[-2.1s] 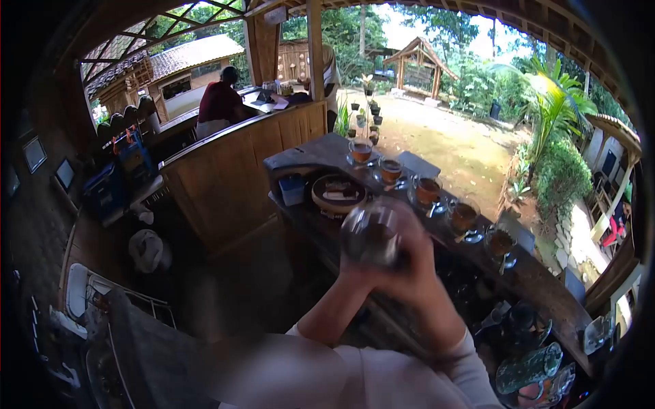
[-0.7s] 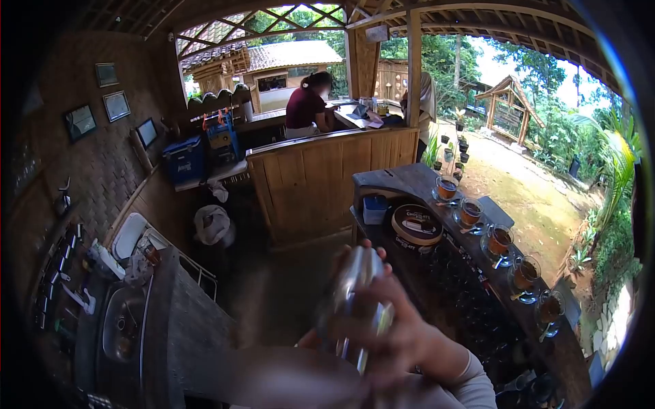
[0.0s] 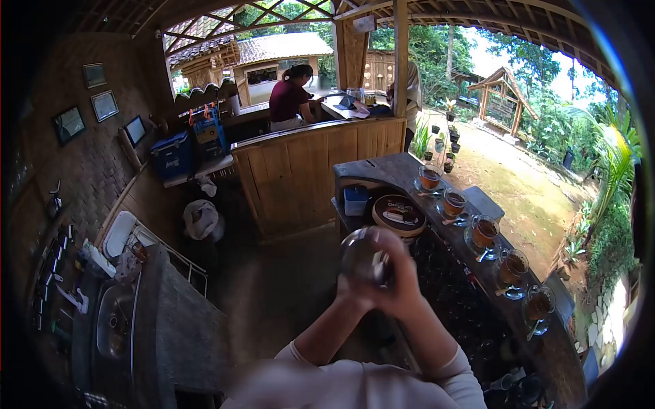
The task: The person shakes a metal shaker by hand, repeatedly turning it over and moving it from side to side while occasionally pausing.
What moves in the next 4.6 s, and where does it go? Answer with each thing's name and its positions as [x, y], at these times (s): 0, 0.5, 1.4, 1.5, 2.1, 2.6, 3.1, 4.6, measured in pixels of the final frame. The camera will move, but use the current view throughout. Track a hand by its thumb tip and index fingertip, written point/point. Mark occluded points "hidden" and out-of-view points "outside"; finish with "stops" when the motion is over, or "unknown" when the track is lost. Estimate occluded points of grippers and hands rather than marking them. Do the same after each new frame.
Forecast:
stainless steel cocktail shaker: [367, 259] [405, 253] [429, 249] [408, 281] [396, 283] [401, 266] [419, 261] hidden
left hand: [348, 251]/[372, 243] [378, 252]/[401, 243] [409, 255]/[426, 253] [406, 236]/[426, 235] [390, 236]/[411, 235] [394, 250]/[413, 246] [402, 262]/[418, 253] unknown
right hand: [354, 302]/[359, 262] [379, 316]/[383, 298] [417, 259]/[446, 226] [391, 319]/[393, 297] [389, 316]/[404, 282] [394, 295]/[418, 263] [402, 290]/[434, 254] unknown

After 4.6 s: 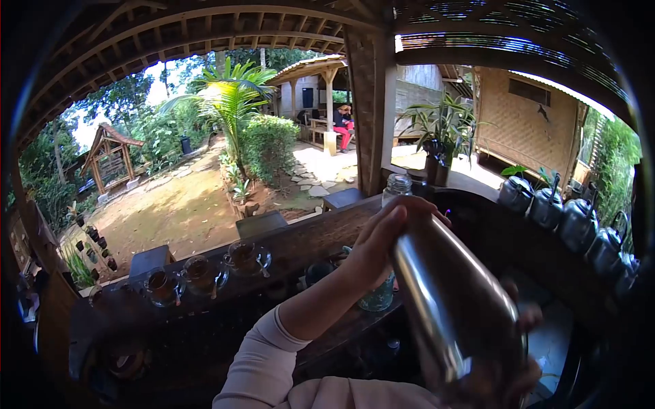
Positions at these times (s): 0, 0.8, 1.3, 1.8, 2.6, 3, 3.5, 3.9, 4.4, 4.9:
stainless steel cocktail shaker: [455, 302] [481, 215] [483, 226] [498, 232] [339, 220] [215, 309] [139, 350] [121, 342] [121, 339] [124, 375]
left hand: [391, 211]/[425, 213] [422, 150]/[444, 160] [421, 148]/[443, 150] [433, 140]/[455, 147] [291, 225]/[307, 216] [203, 323]/[206, 310] [134, 358]/[132, 341] [130, 363]/[130, 346] [127, 355]/[125, 339] [100, 351]/[101, 335]
right hand: [513, 314]/[513, 280] [461, 245]/[539, 218] [466, 250]/[529, 212] [496, 178]/[505, 155] [347, 229]/[369, 189] [211, 320]/[200, 296] [137, 367]/[120, 348] [107, 336]/[98, 314] [109, 347]/[95, 323] [131, 388]/[123, 391]

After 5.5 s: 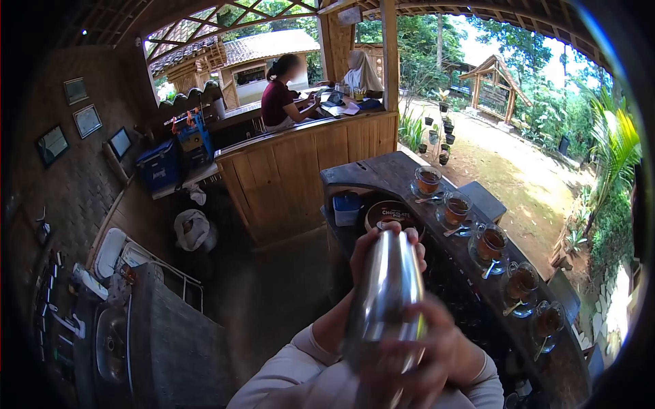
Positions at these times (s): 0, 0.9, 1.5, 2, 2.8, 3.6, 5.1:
stainless steel cocktail shaker: [387, 305] [393, 281] [420, 269] [503, 305] hidden hidden hidden
left hand: [373, 230]/[398, 227] [397, 216]/[418, 214] [411, 250]/[428, 248] [488, 282]/[507, 285] unknown
right hand: [389, 378]/[381, 380] [380, 330]/[363, 345] [419, 296]/[431, 278] [496, 337]/[521, 323] unknown

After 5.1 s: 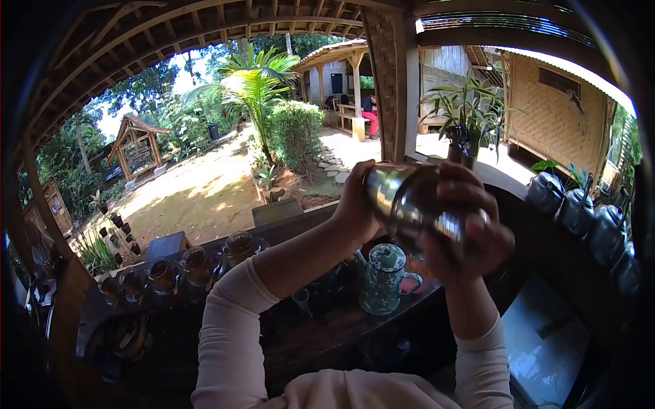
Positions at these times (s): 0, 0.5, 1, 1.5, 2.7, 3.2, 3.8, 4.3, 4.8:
stainless steel cocktail shaker: [422, 204] [434, 241] [401, 279] [322, 252] [146, 348] [141, 337] [141, 320] [152, 336] [147, 335]
left hand: [371, 161]/[396, 165] [368, 151]/[392, 150] [343, 171]/[375, 167] [287, 209]/[308, 204] [126, 298]/[131, 296] [131, 301]/[130, 293] [145, 310]/[141, 306] [153, 305]/[156, 296] [136, 287]/[143, 282]
right hand: [423, 228]/[468, 208] [415, 206]/[461, 185] [401, 355]/[457, 371] [315, 294]/[335, 286] outside [144, 376]/[127, 372] [122, 340]/[111, 322] [131, 356]/[121, 356] [139, 350]/[123, 349]

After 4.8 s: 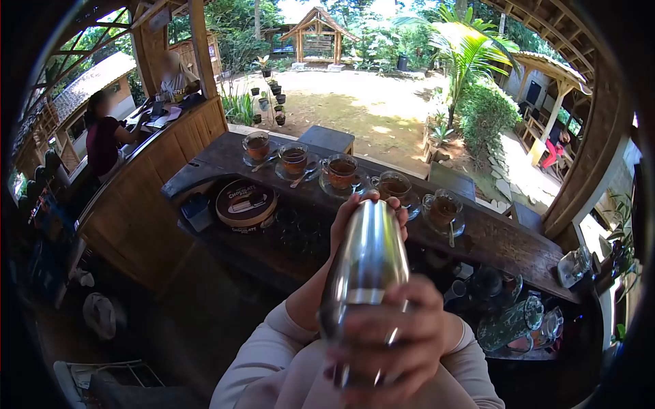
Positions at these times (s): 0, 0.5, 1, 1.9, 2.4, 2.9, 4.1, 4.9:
stainless steel cocktail shaker: [366, 284] [357, 276] [368, 256] [384, 238] [373, 278] [347, 329] [348, 305] [384, 287]
left hand: [354, 195]/[375, 198] [343, 196]/[368, 194] [354, 206]/[374, 202] [362, 232]/[378, 229] [352, 235]/[366, 231] [331, 246]/[356, 246] [337, 234]/[361, 231] [355, 230]/[389, 231]
right hand: [360, 314]/[356, 323] [357, 358]/[341, 370] [367, 294]/[370, 279] [377, 243]/[404, 209] [368, 311]/[384, 288] [353, 384]/[336, 393] [346, 375]/[351, 380] [375, 338]/[391, 316]

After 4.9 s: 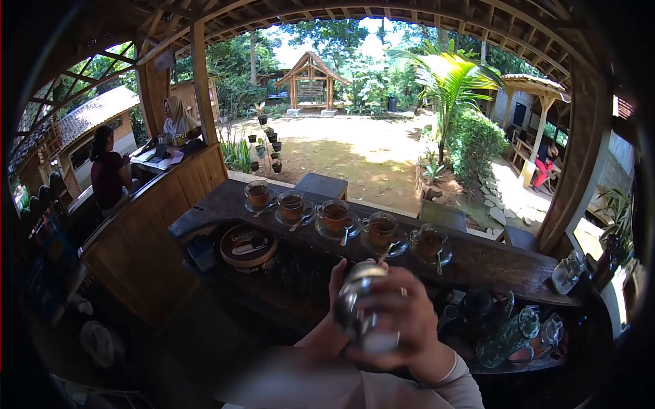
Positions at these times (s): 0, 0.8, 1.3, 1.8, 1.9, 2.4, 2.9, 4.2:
stainless steel cocktail shaker: [368, 303] [470, 272] [540, 311] [591, 354] [602, 339] hidden hidden hidden
left hand: [345, 262]/[373, 260] [422, 253]/[450, 253] [516, 257]/[534, 258] [607, 273]/[619, 275] [609, 260]/[616, 262] [618, 251]/[619, 259] [619, 259]/[624, 267] [613, 249]/[621, 259]
right hand: [360, 337]/[368, 313] [462, 300]/[499, 280] [527, 350]/[558, 357] unknown

